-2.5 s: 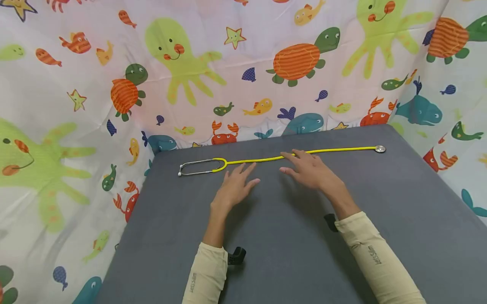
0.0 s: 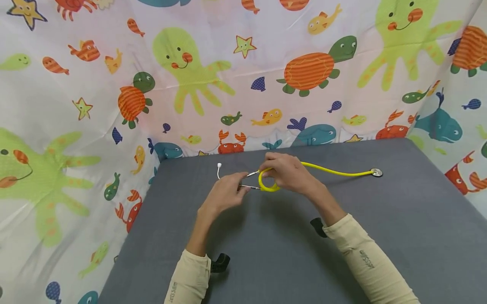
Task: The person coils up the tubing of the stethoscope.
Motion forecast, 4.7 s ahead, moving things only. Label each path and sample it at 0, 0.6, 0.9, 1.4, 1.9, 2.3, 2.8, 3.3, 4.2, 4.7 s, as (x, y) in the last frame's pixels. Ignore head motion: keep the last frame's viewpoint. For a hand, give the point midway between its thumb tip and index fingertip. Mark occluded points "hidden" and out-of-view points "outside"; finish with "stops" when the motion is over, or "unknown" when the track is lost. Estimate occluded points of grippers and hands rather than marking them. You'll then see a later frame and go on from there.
yellow stethoscope: (271, 182) (277, 179) (272, 178) (269, 183) (272, 178) (268, 158) (255, 149) (247, 156) (267, 160) (267, 166)
left hand: (251, 182) (262, 178) (260, 180) (262, 188) (266, 184) (259, 165) (250, 156) (253, 165) (269, 177) (268, 176)
right hand: (263, 176) (261, 170) (262, 169) (269, 170) (269, 166) (265, 172) (259, 189) (263, 171) (273, 158) (282, 152)

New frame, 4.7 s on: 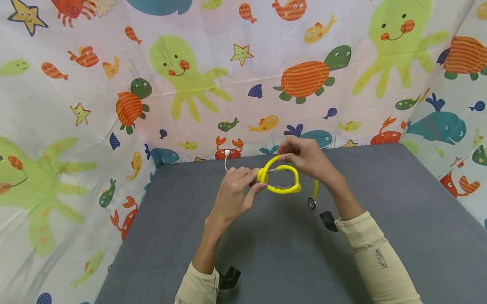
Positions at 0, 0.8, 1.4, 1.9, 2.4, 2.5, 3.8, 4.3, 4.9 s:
yellow stethoscope: (270, 175) (252, 158) (247, 163) (262, 177) (266, 180) (266, 183) (241, 158) (252, 169) (261, 181)
left hand: (266, 182) (249, 160) (244, 165) (260, 181) (265, 184) (266, 185) (243, 162) (251, 171) (258, 181)
right hand: (280, 157) (259, 182) (263, 184) (268, 169) (271, 170) (273, 170) (258, 199) (265, 185) (271, 171)

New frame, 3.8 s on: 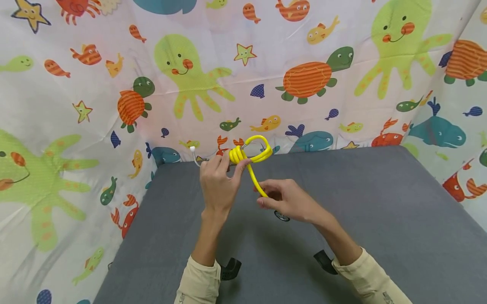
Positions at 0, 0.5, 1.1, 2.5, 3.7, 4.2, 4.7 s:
yellow stethoscope: (243, 155) (254, 166) (262, 179) (266, 178) (257, 164) stops
left hand: (245, 159) (253, 168) (259, 178) (266, 183) (255, 171) (258, 174) (256, 171)
right hand: (259, 196) (266, 182) (272, 169) (277, 164) (274, 181) (284, 170) (281, 164)

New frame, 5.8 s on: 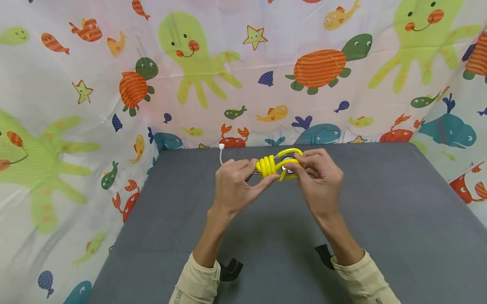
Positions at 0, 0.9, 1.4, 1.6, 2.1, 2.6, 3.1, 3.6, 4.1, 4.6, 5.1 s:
yellow stethoscope: (270, 166) (277, 171) (273, 166) (274, 168) (282, 172) (280, 172) (282, 171) (285, 172) (284, 172) (285, 174) (289, 174)
left hand: (269, 175) (275, 177) (271, 175) (272, 176) (281, 177) (280, 176) (280, 174) (284, 178) (282, 177) (282, 178) (286, 176)
right hand: (292, 161) (298, 163) (298, 164) (299, 169) (301, 162) (299, 170) (301, 170) (306, 172) (308, 164) (314, 167) (317, 168)

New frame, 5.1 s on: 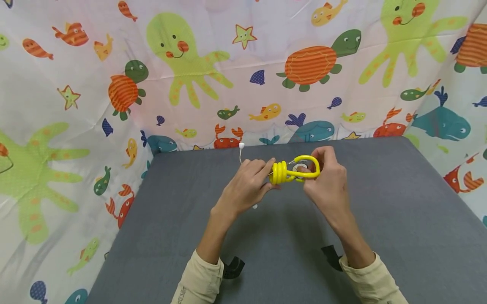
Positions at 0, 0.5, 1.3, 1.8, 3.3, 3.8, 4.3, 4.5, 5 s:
left hand: (278, 175) (276, 175) (276, 178) (275, 184) (272, 183) (276, 184) (278, 188) (278, 185) (277, 179)
right hand: (309, 165) (306, 164) (304, 159) (299, 172) (293, 183) (300, 168) (309, 172) (304, 170) (299, 169)

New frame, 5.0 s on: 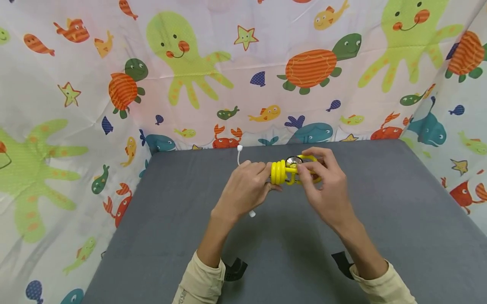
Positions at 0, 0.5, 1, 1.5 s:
right hand: (300, 170) (308, 160) (305, 165) (301, 171)

